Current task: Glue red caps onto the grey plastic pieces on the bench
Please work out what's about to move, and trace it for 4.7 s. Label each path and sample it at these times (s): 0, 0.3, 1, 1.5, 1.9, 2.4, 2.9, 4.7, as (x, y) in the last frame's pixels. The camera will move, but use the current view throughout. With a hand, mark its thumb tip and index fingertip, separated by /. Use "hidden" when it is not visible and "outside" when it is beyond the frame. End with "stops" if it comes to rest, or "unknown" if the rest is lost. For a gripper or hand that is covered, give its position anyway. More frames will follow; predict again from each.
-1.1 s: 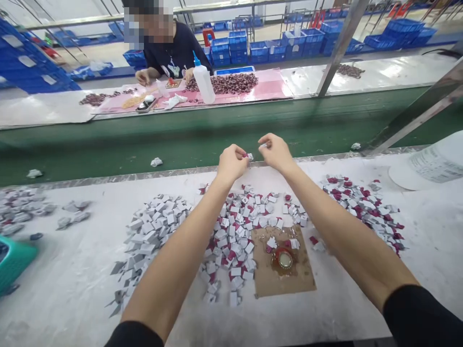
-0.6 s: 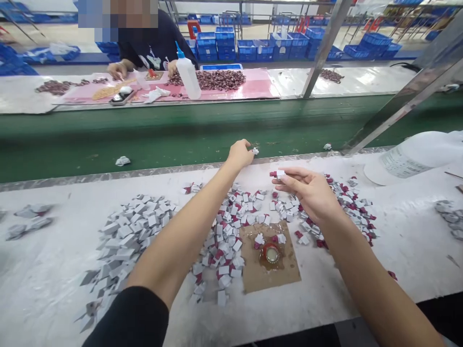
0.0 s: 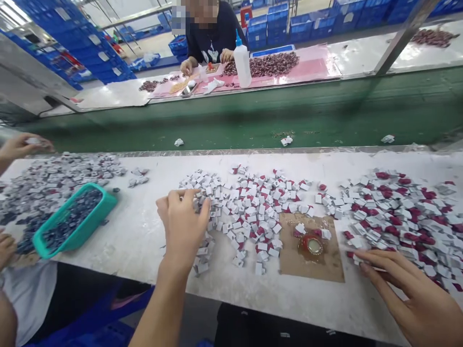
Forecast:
grey piece with red cap: (355, 257) (360, 260) (354, 256) (340, 251) (337, 248) (356, 246) (344, 242) (287, 142)
small grey plastic piece: hidden hidden (226, 194) (273, 223) (295, 231) (330, 238) (327, 238) (283, 144)
grey piece with red cap: (388, 139) (388, 139) (388, 139) (388, 139) (388, 139) (388, 139) (388, 139) (351, 245)
left hand: (205, 198)/(199, 193) (208, 190)/(203, 191) (227, 192)/(223, 189) (271, 224)/(263, 217) (289, 232)/(284, 226) (328, 239)/(328, 234) (325, 241)/(328, 238) (206, 182)/(217, 183)
right hand: (364, 269)/(354, 256) (368, 268)/(359, 259) (355, 261)/(347, 252) (336, 254)/(327, 247) (334, 252)/(323, 247) (350, 242)/(343, 232) (331, 245)/(325, 235) (353, 253)/(348, 242)

